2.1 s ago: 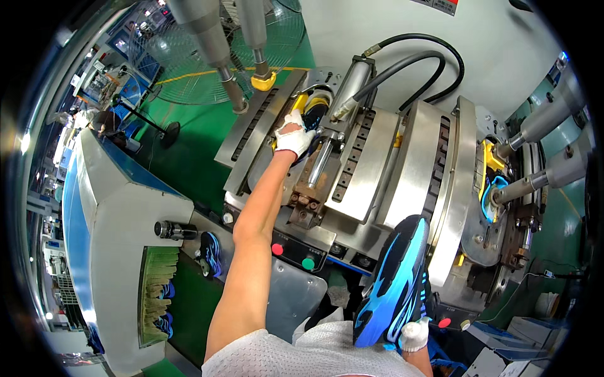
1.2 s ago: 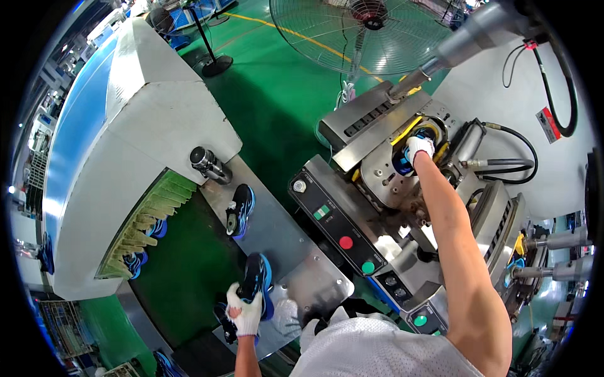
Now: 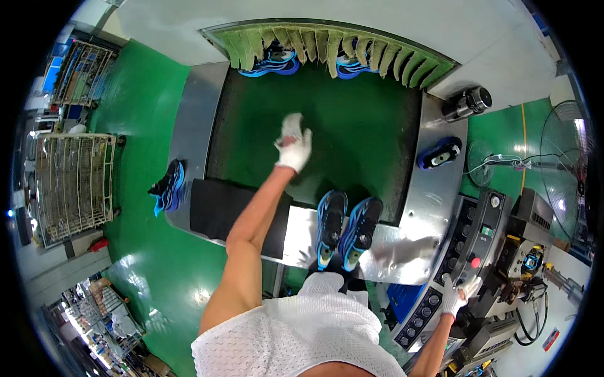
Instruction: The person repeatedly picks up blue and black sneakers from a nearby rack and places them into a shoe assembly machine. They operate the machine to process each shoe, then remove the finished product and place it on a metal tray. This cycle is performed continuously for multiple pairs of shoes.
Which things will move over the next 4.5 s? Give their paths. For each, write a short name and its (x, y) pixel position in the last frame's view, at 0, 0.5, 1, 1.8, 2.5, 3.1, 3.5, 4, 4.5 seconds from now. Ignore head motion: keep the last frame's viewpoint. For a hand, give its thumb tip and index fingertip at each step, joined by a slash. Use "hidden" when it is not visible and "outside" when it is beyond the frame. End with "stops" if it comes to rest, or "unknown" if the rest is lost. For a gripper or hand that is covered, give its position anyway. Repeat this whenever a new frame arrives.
blue and black sneaker: (361, 232) (361, 232) (361, 232) (361, 232) (361, 232) (361, 232) (361, 232) (361, 232) (361, 218)
blue and black sneaker: (473, 374) (473, 374) (473, 374) (473, 374) (468, 358) (440, 325) (404, 250) (423, 248) (410, 242)
blue and black sneaker: (270, 64) (274, 66) (380, 217) outside outside (466, 349) (470, 350) (477, 368) (477, 368)
left hand: (308, 132)/(299, 115) (266, 61)/(260, 56) (378, 225)/(383, 218) (462, 374)/(476, 367) (472, 352)/(473, 349) (426, 325)/(438, 305) (406, 247)/(404, 232) (408, 262)/(410, 237) (358, 240)/(351, 218)
right hand: (447, 279)/(475, 276) (402, 313)/(419, 311) (364, 260)/(393, 242) outside outside (472, 342)/(468, 345) (473, 339)/(467, 341) (429, 311)/(452, 313) (383, 248)/(392, 256)

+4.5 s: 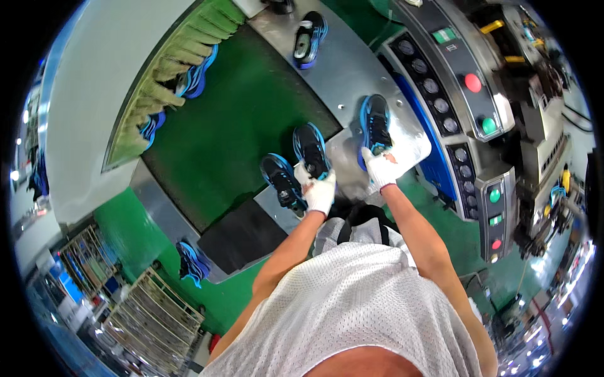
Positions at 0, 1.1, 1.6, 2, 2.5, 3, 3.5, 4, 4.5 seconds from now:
blue and black sneaker: (311, 153) (447, 360) (450, 356) hidden hidden hidden hidden hidden hidden
blue and black sneaker: (376, 128) (405, 370) (425, 375) hidden hidden hidden hidden hidden hidden
left hand: (329, 171)/(304, 160) (437, 349)/(453, 345) (464, 286)/(463, 276) (318, 310)/(323, 301) (320, 286)/(325, 284) (307, 274)/(310, 274) (304, 290)/(304, 287) (304, 309)/(301, 302) (318, 296)/(313, 287)
right hand: (363, 154)/(381, 153) (402, 365)/(394, 366) (450, 331)/(454, 330) (428, 270)/(433, 261) (418, 259)/(423, 250) (418, 264)/(422, 254) (419, 276)/(421, 265) (425, 281)/(428, 269) (496, 210)/(505, 202)

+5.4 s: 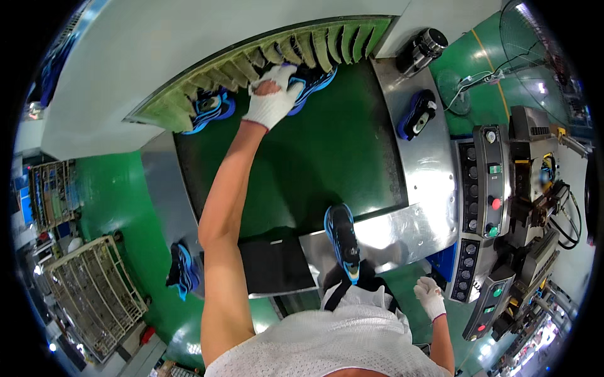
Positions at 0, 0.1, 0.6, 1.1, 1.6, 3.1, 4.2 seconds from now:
blue and black sneaker: (547, 170) (547, 170) (547, 170) (547, 170) (537, 164) (406, 207) (404, 216)
blue and black sneaker: (304, 87) (306, 89) (333, 166) (489, 279) (513, 291) (542, 163) hidden
left hand: (302, 85)/(293, 70) (317, 81)/(301, 61) (333, 164)/(316, 141) (494, 267)/(509, 249) (535, 170)/(541, 149) (409, 228)/(396, 213) (207, 115)/(189, 113)
right hand: (417, 289)/(422, 279) (414, 280)/(421, 270) (407, 261)/(411, 249) (476, 270)/(470, 261) (493, 310)/(494, 309) (548, 153)/(544, 154) (443, 287)/(459, 279)

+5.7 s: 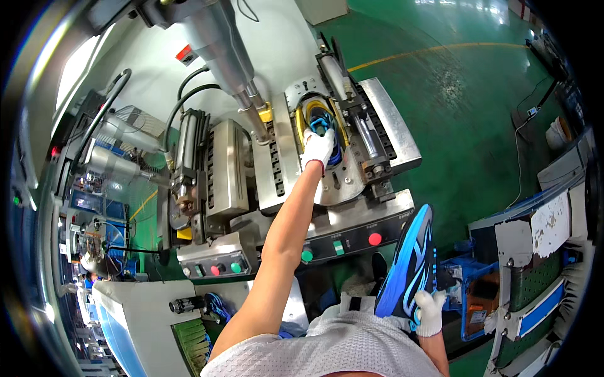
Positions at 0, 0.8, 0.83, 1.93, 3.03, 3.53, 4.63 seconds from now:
blue and black sneaker: (266, 331) (266, 331) (266, 331) (266, 331) (394, 302) (554, 270) hidden
blue and black sneaker: (324, 137) (264, 226) (262, 234) (255, 325) (427, 328) (540, 328) hidden
blue and black sneaker: (410, 267) (326, 133) (323, 132) (313, 122) stops
left hand: (329, 134)/(307, 133) (267, 249)/(264, 242) (263, 260)/(258, 255) (282, 328)/(266, 328) (379, 336)/(368, 307) (547, 282)/(555, 254) (228, 346)/(224, 345)
right hand: (415, 295)/(421, 285) (332, 127)/(334, 124) (327, 121)/(330, 119) (327, 248)/(307, 225) (418, 343)/(427, 328) (540, 326)/(537, 337) (386, 289)/(392, 274)

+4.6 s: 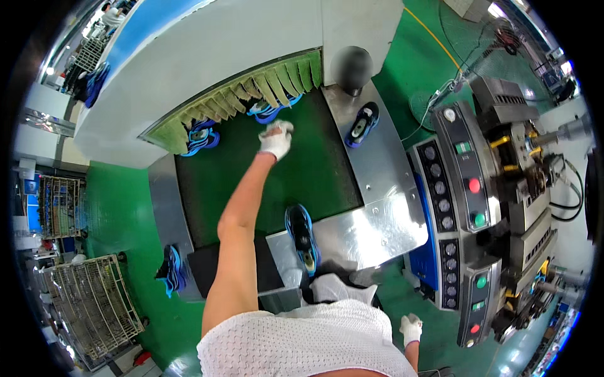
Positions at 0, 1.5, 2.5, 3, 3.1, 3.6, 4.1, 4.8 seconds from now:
blue and black sneaker: (537, 153) (537, 153) (507, 146) (475, 159) (430, 170) (325, 219) (327, 222) (330, 233)
blue and black sneaker: (272, 107) (471, 251) (484, 265) (526, 161) (515, 143) (505, 151) (522, 141) (522, 141)
left hand: (289, 137)/(288, 129) (493, 195)/(501, 178) (514, 145)/(515, 126) (455, 164)/(453, 136) (414, 179)/(408, 155) (333, 237)/(317, 229) (348, 233)/(327, 221) (197, 143)/(178, 142)
right hand: (404, 317)/(411, 316) (493, 293)/(496, 256) (471, 290)/(471, 286) (531, 164)/(528, 159) (521, 140)/(517, 138) (497, 139)/(500, 139) (467, 181)/(488, 162) (429, 281)/(447, 264)

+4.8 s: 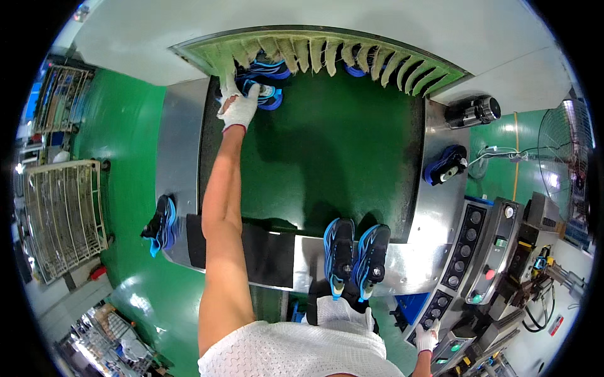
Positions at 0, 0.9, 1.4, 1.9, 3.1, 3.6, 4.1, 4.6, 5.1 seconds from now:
blue and black sneaker: (371, 260) (371, 260) (371, 260) (371, 260) (371, 260) (371, 260) (376, 240) (414, 327) outside
blue and black sneaker: (485, 360) (485, 360) (485, 360) (481, 338) (385, 260) (402, 270) (395, 250) (399, 349) outside
blue and black sneaker: (257, 96) (447, 324) outside outside (484, 344) (484, 365) (484, 365) hidden hidden
left hand: (256, 85)/(229, 71) (467, 277)/(450, 280) outside (478, 345)/(490, 331) (376, 266)/(361, 246) (394, 283)/(387, 261) (369, 269)/(357, 255) (395, 336)/(394, 327) outside
right hand: (418, 327)/(438, 319) (426, 336)/(453, 318) (437, 372)/(438, 364) outside (486, 330)/(482, 332) (440, 321)/(459, 317) (373, 267)/(379, 265) (390, 350)/(379, 349) outside

